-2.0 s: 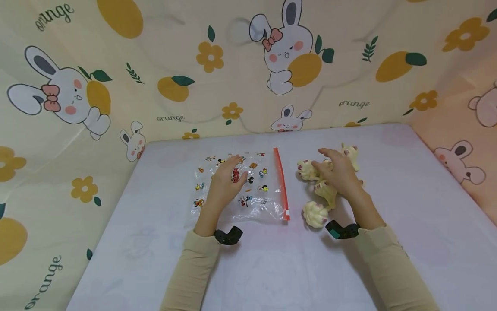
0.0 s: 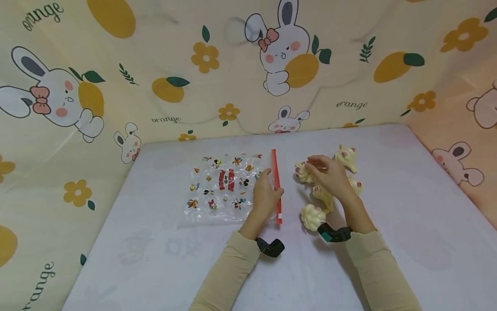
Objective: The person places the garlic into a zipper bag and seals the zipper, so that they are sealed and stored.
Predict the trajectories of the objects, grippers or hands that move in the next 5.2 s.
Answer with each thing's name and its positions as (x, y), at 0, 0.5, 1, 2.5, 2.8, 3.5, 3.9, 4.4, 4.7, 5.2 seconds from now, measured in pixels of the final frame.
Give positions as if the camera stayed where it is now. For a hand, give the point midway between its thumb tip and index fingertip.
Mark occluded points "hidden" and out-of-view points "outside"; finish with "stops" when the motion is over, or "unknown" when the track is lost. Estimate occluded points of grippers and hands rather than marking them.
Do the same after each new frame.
clear cartoon-print zipper bag with red zip: (232, 187) (229, 181) (230, 176) (235, 176) (235, 175) (239, 175) (243, 177) stops
left hand: (280, 178) (270, 174) (268, 169) (265, 166) (255, 164) (242, 163) (235, 156) (231, 148) (233, 152) (233, 153)
right hand: (311, 162) (306, 166) (294, 174) (284, 176) (283, 177) (288, 176) (288, 173) (294, 170) stops

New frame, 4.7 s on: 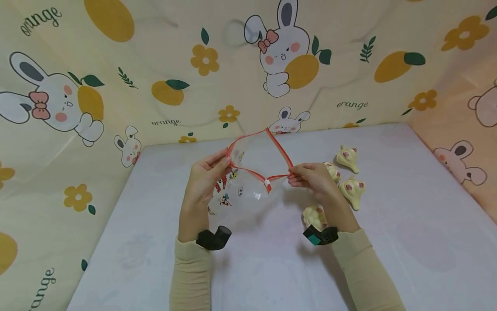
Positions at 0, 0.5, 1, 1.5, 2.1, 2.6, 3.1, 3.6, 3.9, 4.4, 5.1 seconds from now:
right hand: (294, 170) (292, 172) (290, 171) (298, 173) (304, 184) (316, 193) (321, 208) (318, 213) (317, 215) (317, 218) (317, 219)

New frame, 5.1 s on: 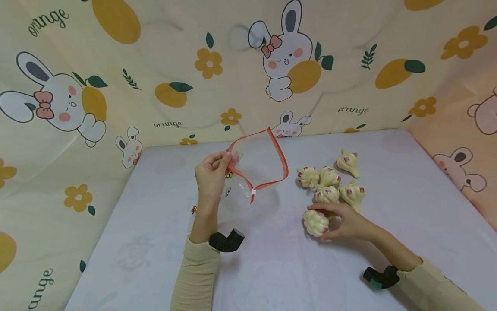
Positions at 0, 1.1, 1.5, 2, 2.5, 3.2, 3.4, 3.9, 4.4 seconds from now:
garlic bulb with purple spots: (316, 223) (313, 219) (313, 215) (313, 207) (313, 199) (307, 189) (305, 185) (298, 177) (295, 172)
right hand: (319, 223) (316, 220) (316, 215) (316, 207) (317, 199) (312, 187) (310, 183) (303, 175) (299, 171)

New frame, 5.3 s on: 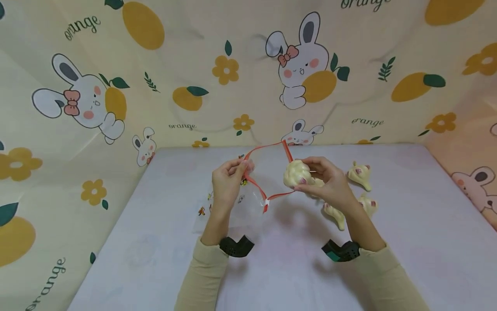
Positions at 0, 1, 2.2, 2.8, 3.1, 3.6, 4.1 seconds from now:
right hand: (305, 175) (297, 172) (292, 175) (303, 176) (316, 174) (339, 169) (356, 167)

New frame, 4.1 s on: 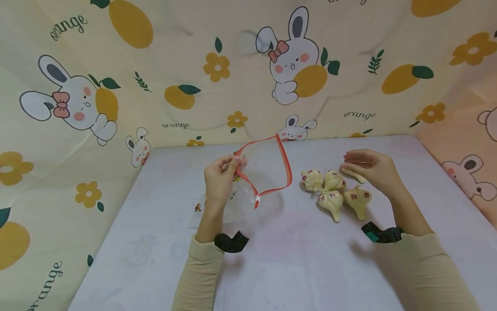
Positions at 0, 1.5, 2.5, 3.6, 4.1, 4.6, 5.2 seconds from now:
right hand: (349, 161) (362, 162) (369, 158) (361, 163) (360, 163) (360, 164) (364, 161)

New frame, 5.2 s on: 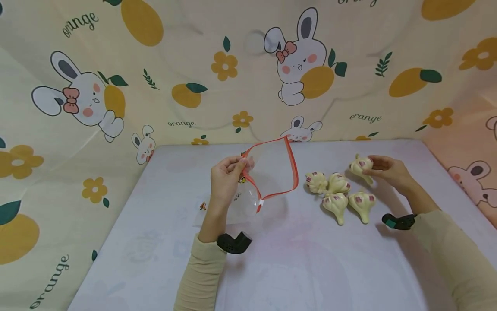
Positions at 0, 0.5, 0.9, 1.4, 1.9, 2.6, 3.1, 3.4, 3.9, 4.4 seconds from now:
garlic bulb with purple spots: (361, 166) (359, 163) (356, 162) (354, 162) (350, 163) (340, 165) (335, 167) (332, 167) (328, 167) (322, 167)
right hand: (369, 164) (367, 162) (365, 161) (363, 161) (358, 162) (349, 164) (344, 166) (342, 166) (338, 165) (331, 166)

